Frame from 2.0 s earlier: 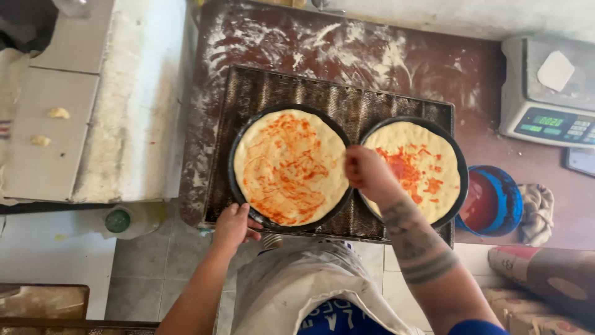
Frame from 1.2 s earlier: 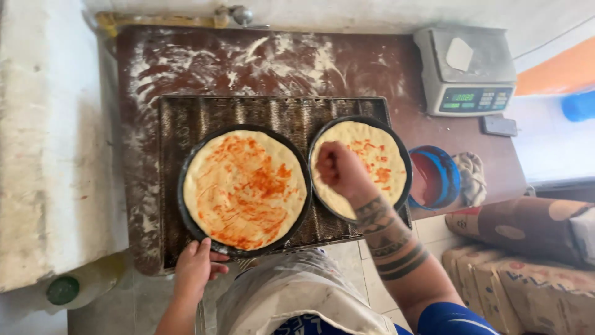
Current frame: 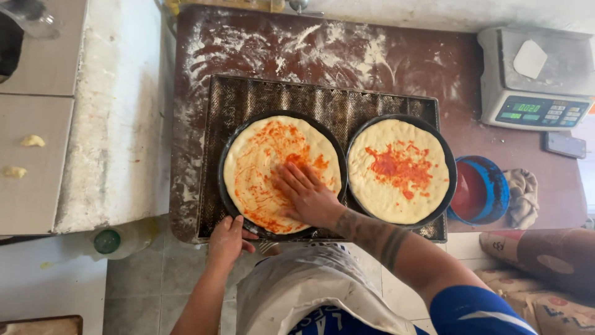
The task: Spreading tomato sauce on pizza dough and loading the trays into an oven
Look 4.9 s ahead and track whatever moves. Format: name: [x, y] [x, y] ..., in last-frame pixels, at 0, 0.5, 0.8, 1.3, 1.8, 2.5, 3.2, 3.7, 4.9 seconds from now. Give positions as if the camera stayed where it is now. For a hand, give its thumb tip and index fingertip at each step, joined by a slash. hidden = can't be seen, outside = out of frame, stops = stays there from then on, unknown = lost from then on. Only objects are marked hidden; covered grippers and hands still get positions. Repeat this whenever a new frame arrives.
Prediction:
left hand: [238, 217]/[233, 217] [239, 214]/[238, 216] [239, 217]/[238, 219] [238, 217]/[236, 218] [239, 215]/[238, 217] [241, 218]/[237, 218] [230, 210]/[242, 216] [225, 207]/[240, 217] [267, 322]/[269, 328]
right hand: [277, 215]/[274, 178] [268, 206]/[278, 167] [285, 176]/[304, 143] [296, 185]/[313, 152] [304, 190]/[306, 201] [279, 194]/[300, 159] [241, 235]/[226, 194] [263, 252]/[238, 217] [377, 147]/[389, 118]

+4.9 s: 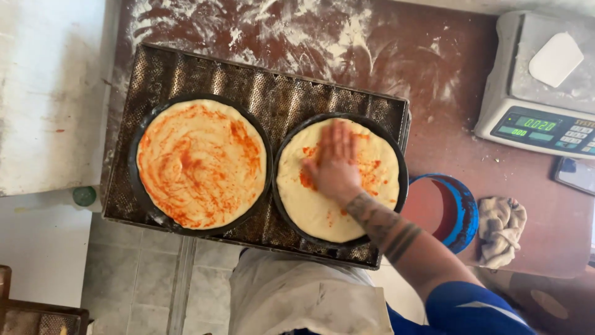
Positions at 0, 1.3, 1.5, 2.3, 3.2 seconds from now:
left hand: [199, 305]/[204, 310] [200, 307]/[204, 307] [209, 315]/[212, 310] [213, 331]/[218, 325] [209, 301]/[213, 297]
right hand: [300, 156]/[326, 123] [321, 265]/[295, 226] [323, 190]/[321, 148] [311, 237]/[282, 203] [373, 254]/[352, 212]

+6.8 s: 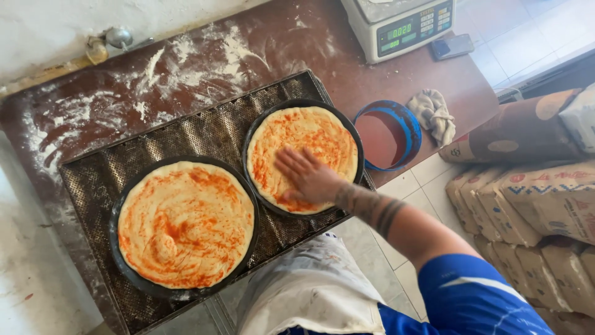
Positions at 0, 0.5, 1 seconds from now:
right hand: [279, 201]/[271, 160] [302, 149]/[325, 122] [261, 226]/[250, 187]

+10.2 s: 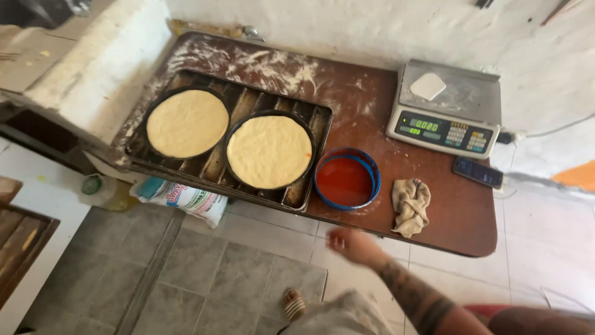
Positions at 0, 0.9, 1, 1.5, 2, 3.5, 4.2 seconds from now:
right hand: [331, 245]/[330, 240] [331, 178]/[326, 181] [334, 178]/[330, 180] [341, 168]/[341, 171] [264, 128]/[263, 130] [156, 86]/[158, 94] [140, 104]/[149, 108]

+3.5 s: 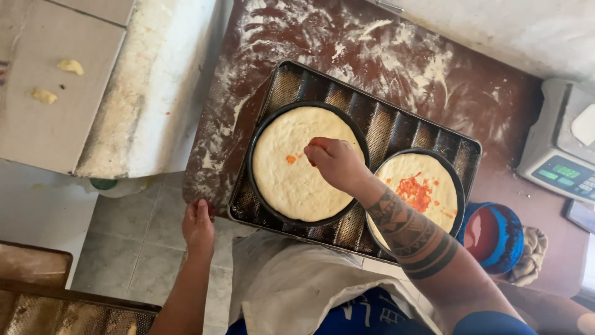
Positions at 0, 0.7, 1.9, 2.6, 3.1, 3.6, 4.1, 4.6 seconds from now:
left hand: [200, 201]/[202, 203] [206, 211]/[206, 210] [240, 251]/[243, 240] [236, 240]/[236, 231] [220, 245]/[221, 240] [218, 246]/[220, 237] [224, 226]/[218, 224] [207, 217]/[206, 220]
right hand: [311, 148]/[311, 160] [286, 177]/[286, 171] [483, 228]/[480, 230] [436, 194]/[442, 203] [326, 154]/[333, 168] [395, 168]/[399, 180] [506, 230]/[498, 230] [414, 168]/[419, 179]

